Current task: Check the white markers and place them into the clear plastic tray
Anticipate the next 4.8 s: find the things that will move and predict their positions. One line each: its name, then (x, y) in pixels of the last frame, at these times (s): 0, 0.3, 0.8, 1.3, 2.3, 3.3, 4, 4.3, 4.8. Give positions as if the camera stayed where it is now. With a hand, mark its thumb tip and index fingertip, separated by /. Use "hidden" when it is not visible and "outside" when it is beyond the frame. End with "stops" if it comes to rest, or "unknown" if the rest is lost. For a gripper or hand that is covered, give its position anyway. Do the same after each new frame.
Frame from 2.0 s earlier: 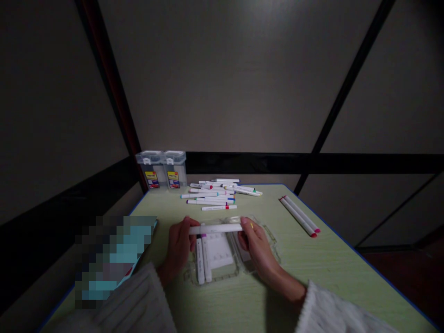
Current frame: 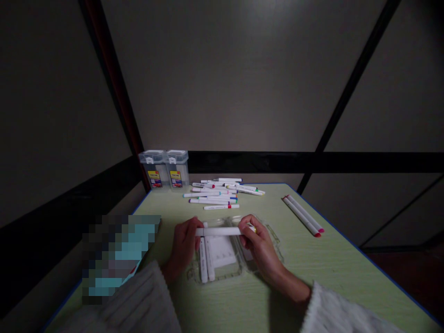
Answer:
left hand: (199, 218)/(202, 231) (201, 217)/(203, 233) (202, 217)/(204, 234) (202, 217)/(204, 234) (204, 221)/(205, 237) (205, 222)/(209, 230) (207, 223)/(211, 226) (206, 221)/(210, 227) (203, 213)/(206, 230)

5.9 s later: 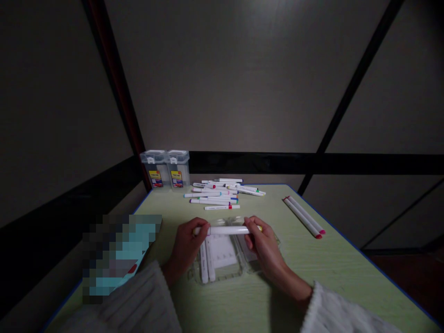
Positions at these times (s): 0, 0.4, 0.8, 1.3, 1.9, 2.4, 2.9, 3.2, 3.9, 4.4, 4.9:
left hand: (207, 225)/(208, 233) (204, 221)/(208, 236) (205, 220)/(208, 235) (205, 220)/(208, 234) (204, 221)/(206, 234) (204, 218)/(205, 230) (198, 217)/(203, 221) (198, 220)/(201, 218) (201, 218)/(204, 224) (206, 216)/(206, 220) (203, 213)/(209, 229)

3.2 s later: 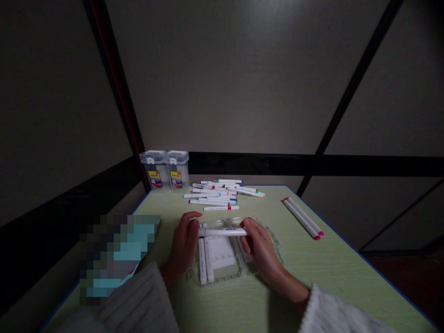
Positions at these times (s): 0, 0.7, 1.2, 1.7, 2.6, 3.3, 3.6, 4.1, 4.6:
left hand: (197, 221)/(200, 218) (200, 219)/(203, 225) (205, 217)/(204, 221) (202, 213)/(207, 230) (206, 217)/(210, 228) (208, 219)/(209, 223) (206, 219)/(210, 229) (203, 214)/(208, 230) (201, 214)/(207, 229)

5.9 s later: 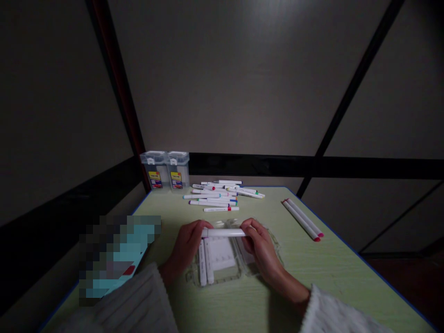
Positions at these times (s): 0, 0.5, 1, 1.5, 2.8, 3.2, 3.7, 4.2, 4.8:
left hand: (205, 223)/(211, 233) (203, 225)/(211, 225) (203, 225)/(209, 221) (204, 224)/(208, 220) (206, 223)/(212, 237) (205, 221)/(211, 235) (204, 219)/(210, 234) (202, 218)/(208, 232) (208, 228)/(210, 225)

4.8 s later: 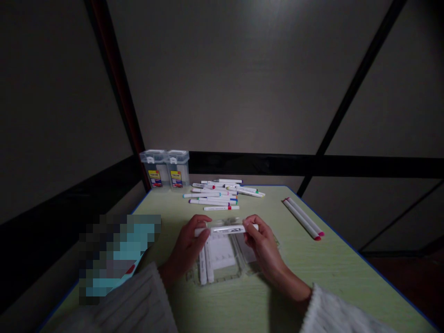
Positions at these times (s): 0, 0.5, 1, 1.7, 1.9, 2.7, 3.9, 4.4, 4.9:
white marker with yellow ends: (226, 229) (230, 230) (229, 229) (229, 231) (227, 231) (224, 229) (225, 231) (232, 233) (234, 235)
left hand: (209, 227)/(210, 224) (212, 232)/(212, 233) (212, 229)/(211, 233) (211, 225)/(206, 240) (211, 225)/(203, 240) (203, 219)/(199, 241) (201, 221)/(199, 240) (213, 236)/(215, 235) (217, 243)/(217, 239)
right hand: (243, 220)/(246, 229) (246, 218)/(250, 229) (246, 218)/(250, 230) (246, 218)/(249, 231) (245, 218)/(249, 232) (242, 223)/(245, 232) (242, 219)/(249, 238) (249, 215)/(253, 234) (251, 215)/(255, 233)

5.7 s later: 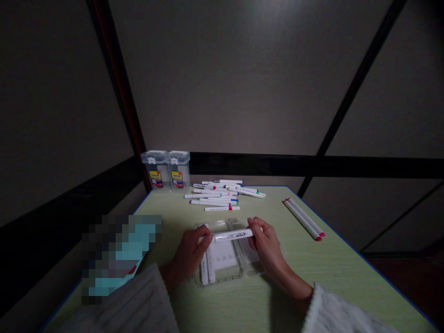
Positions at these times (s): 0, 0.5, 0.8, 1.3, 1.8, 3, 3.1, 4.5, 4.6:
white marker with yellow ends: (231, 236) (228, 235) (228, 235) (227, 234) (226, 232) (226, 233) (226, 233) (221, 228) (217, 229)
left hand: (212, 235)/(208, 250) (208, 229)/(200, 249) (207, 226)/(200, 249) (207, 220)/(201, 246) (204, 217)/(202, 243) (206, 221)/(207, 235) (207, 221)/(208, 236) (203, 216)/(198, 215) (200, 214)/(195, 214)
right hand: (248, 217)/(252, 237) (245, 219)/(251, 238) (246, 219)/(250, 240) (245, 219)/(249, 238) (242, 221)/(244, 235) (243, 219)/(245, 237) (243, 219)/(246, 238) (234, 229)/(236, 235) (229, 236)/(231, 240)

